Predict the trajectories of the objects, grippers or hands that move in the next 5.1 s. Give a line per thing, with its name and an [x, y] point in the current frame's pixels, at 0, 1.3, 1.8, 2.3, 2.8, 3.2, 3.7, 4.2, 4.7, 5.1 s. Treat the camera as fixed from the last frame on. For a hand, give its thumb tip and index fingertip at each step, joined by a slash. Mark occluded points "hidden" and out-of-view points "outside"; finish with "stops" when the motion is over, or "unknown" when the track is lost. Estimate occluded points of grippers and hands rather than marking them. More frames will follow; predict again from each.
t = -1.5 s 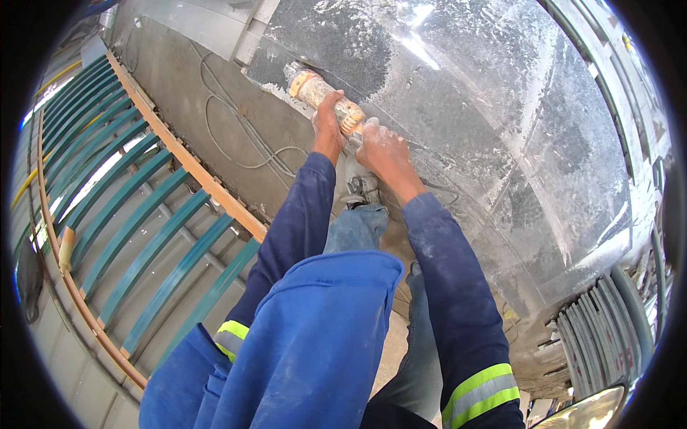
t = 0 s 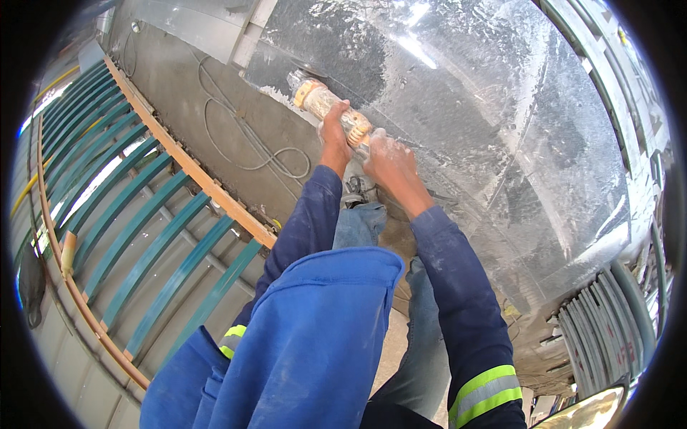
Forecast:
dusty yellow angle grinder: [327, 105] [324, 100] [328, 106] [338, 113] [331, 106] [338, 113] [339, 114] [327, 101] [337, 112] [326, 101]
left hand: [345, 103]/[346, 105] [342, 98]/[343, 100] [347, 104]/[348, 105] [357, 113]/[358, 113] [351, 105]/[351, 106] [358, 112]/[358, 113] [360, 114]/[359, 115] [344, 100]/[346, 100] [357, 112]/[356, 112] [343, 97]/[346, 100]
right hand: [376, 156]/[381, 144] [373, 150]/[377, 138] [379, 156]/[384, 145] [389, 167]/[393, 155] [382, 158]/[385, 146] [388, 167]/[393, 154] [391, 168]/[395, 156] [378, 150]/[381, 140] [386, 165]/[391, 154] [376, 149]/[380, 138]

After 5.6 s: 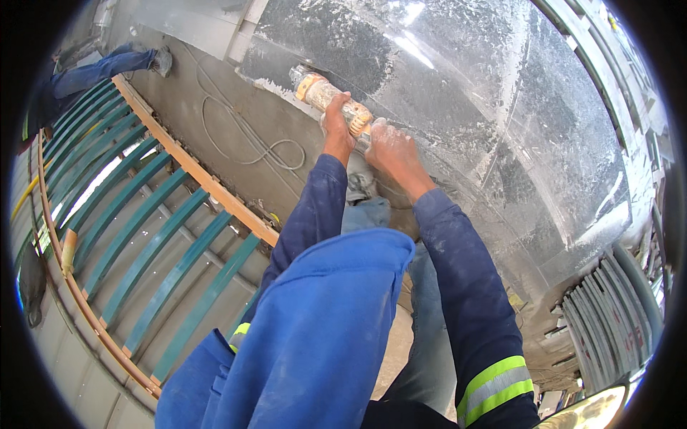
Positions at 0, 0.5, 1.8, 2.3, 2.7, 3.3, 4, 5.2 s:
dusty yellow angle grinder: [326, 97] [323, 93] [327, 102] [340, 103] stops
left hand: [346, 94]/[346, 95] [343, 91]/[343, 92] [347, 100]/[347, 101] [358, 103]/[358, 103] [353, 100]/[355, 101] [354, 104]/[357, 105] stops
right hand: [378, 144]/[382, 133] [374, 139]/[377, 127] [379, 148]/[383, 136] [391, 156]/[395, 141] stops

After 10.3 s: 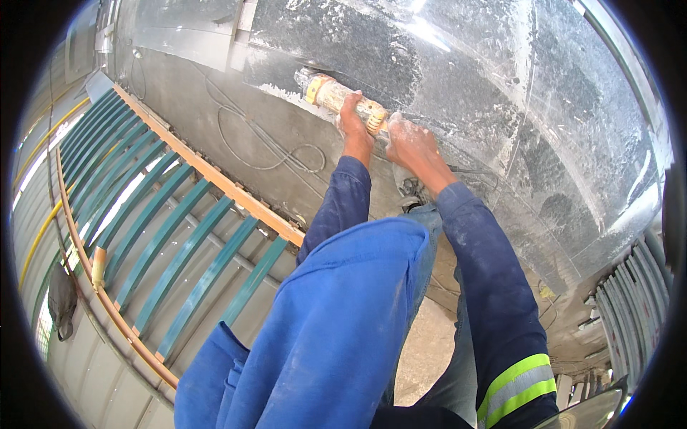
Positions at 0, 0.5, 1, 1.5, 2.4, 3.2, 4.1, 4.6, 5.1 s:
dusty yellow angle grinder: [338, 98] [348, 106] [351, 109] [338, 99] [348, 108] [356, 114] [355, 114] [346, 107] [346, 104]
left hand: [357, 95]/[359, 96] [366, 103]/[367, 104] [370, 107]/[372, 107] [360, 97]/[362, 97] [370, 104]/[370, 105] [375, 109]/[375, 111] [374, 110]/[375, 110] [367, 103]/[368, 103] [366, 101]/[368, 101]
right hand: [399, 141]/[400, 128] [408, 153]/[410, 139] [412, 157]/[415, 139] [401, 144]/[402, 129] [409, 154]/[412, 139] [417, 159]/[418, 147] [414, 162]/[418, 146] [406, 153]/[410, 138] [407, 150]/[409, 136]

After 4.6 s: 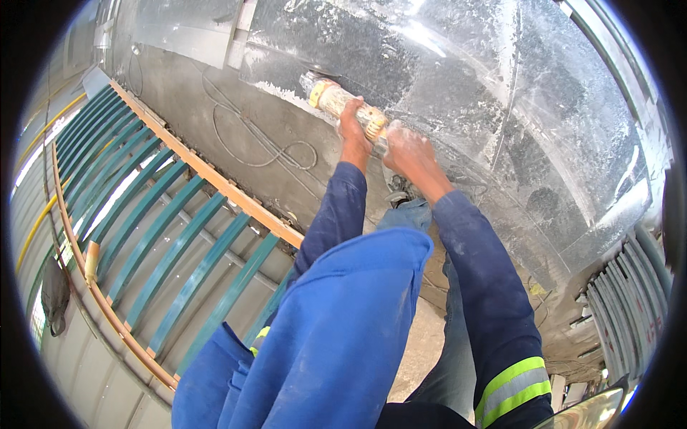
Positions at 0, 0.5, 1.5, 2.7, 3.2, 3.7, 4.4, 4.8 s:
dusty yellow angle grinder: [339, 103] [339, 100] [350, 111] [342, 102] [344, 105] [358, 113] [358, 115] [343, 101]
left hand: [360, 100]/[361, 99] [358, 97]/[360, 98] [369, 107]/[369, 109] [362, 99]/[364, 101] [365, 103]/[366, 103] [378, 111]/[379, 113] [379, 113]/[380, 113] [365, 99]/[366, 101]
right hand: [396, 148]/[400, 133] [397, 144]/[399, 131] [405, 157]/[409, 145] [399, 149]/[403, 135] [403, 151]/[405, 138] [416, 162]/[418, 149] [414, 163]/[419, 150] [399, 147]/[403, 135]

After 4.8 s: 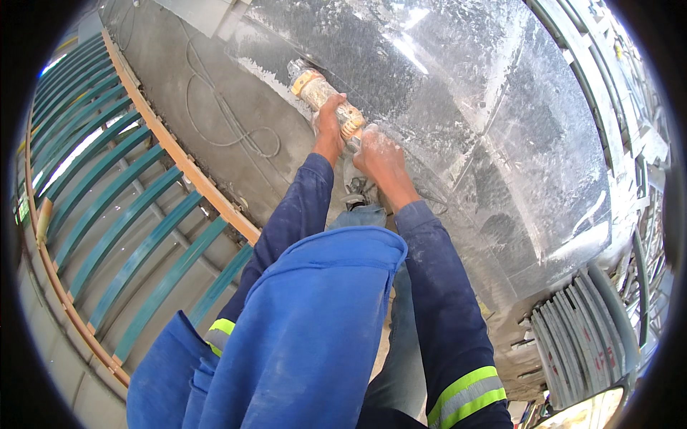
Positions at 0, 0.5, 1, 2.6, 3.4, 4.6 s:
dusty yellow angle grinder: [321, 95] [329, 104] [331, 108] [335, 112] [328, 110] [339, 116]
left hand: [343, 97]/[343, 99] [349, 106]/[349, 108] [352, 110]/[352, 111] [357, 113]/[357, 114] [349, 109]/[349, 109] [359, 117]/[358, 119]
right hand: [367, 151]/[372, 140] [374, 160]/[380, 150] [376, 166]/[383, 155] [381, 169]/[387, 158] [374, 163]/[379, 153] [383, 176]/[390, 164]

